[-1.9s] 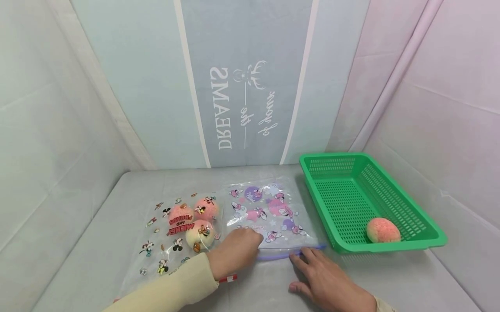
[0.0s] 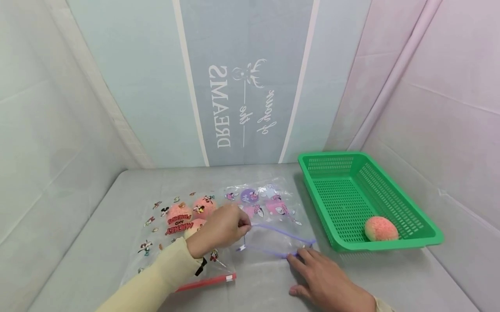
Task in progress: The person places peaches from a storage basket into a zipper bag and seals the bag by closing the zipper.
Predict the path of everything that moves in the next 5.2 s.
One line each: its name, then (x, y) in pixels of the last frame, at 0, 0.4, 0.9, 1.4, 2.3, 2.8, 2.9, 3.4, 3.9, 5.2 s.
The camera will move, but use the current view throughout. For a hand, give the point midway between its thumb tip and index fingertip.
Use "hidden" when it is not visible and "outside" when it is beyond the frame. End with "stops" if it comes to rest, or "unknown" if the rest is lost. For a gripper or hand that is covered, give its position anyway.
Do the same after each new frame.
pink and yellow peach: (381, 230) (381, 230) (381, 230) (381, 230) (381, 230) (381, 230) (381, 230) (381, 230) (380, 229) (374, 211)
left hand: (252, 233) (253, 241) (248, 223) (251, 227) (255, 235) (255, 237) stops
right hand: (292, 278) (292, 275) (294, 276) (293, 273) (322, 226) (359, 200) (363, 198) (372, 209) (378, 221) (378, 208)

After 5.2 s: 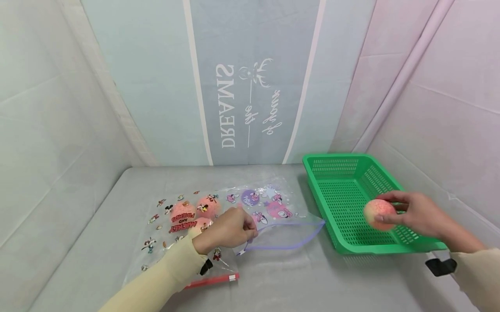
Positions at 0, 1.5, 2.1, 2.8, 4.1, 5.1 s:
pink and yellow peach: (380, 214) (316, 229) (295, 237) (288, 243) (278, 238) (281, 248)
right hand: (383, 211) (322, 225) (296, 236) (289, 243) (283, 232) (312, 238)

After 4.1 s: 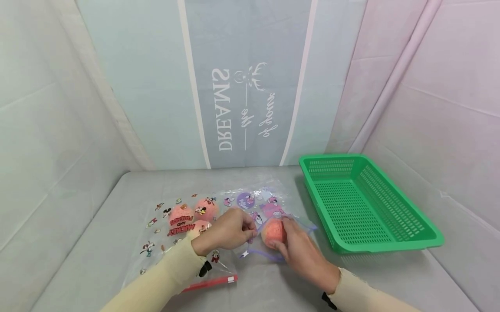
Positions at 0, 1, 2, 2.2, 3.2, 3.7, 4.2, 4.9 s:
left hand: (258, 240) (257, 242) (256, 253) (246, 265) (226, 267) (231, 264) (234, 260) (234, 261)
right hand: (281, 232) (310, 237) (327, 233) (327, 233) (329, 247) (331, 253) (304, 253) (243, 259)

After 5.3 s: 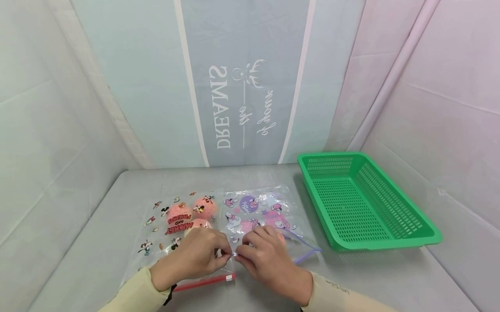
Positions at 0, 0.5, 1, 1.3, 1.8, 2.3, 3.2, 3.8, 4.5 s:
left hand: (232, 260) (229, 266) (225, 266) (224, 266) (222, 266) (219, 266) (214, 267) (214, 267) (223, 279)
right hand: (238, 258) (242, 264) (254, 261) (261, 258) (268, 254) (278, 253) (317, 246) (333, 249) (336, 259)

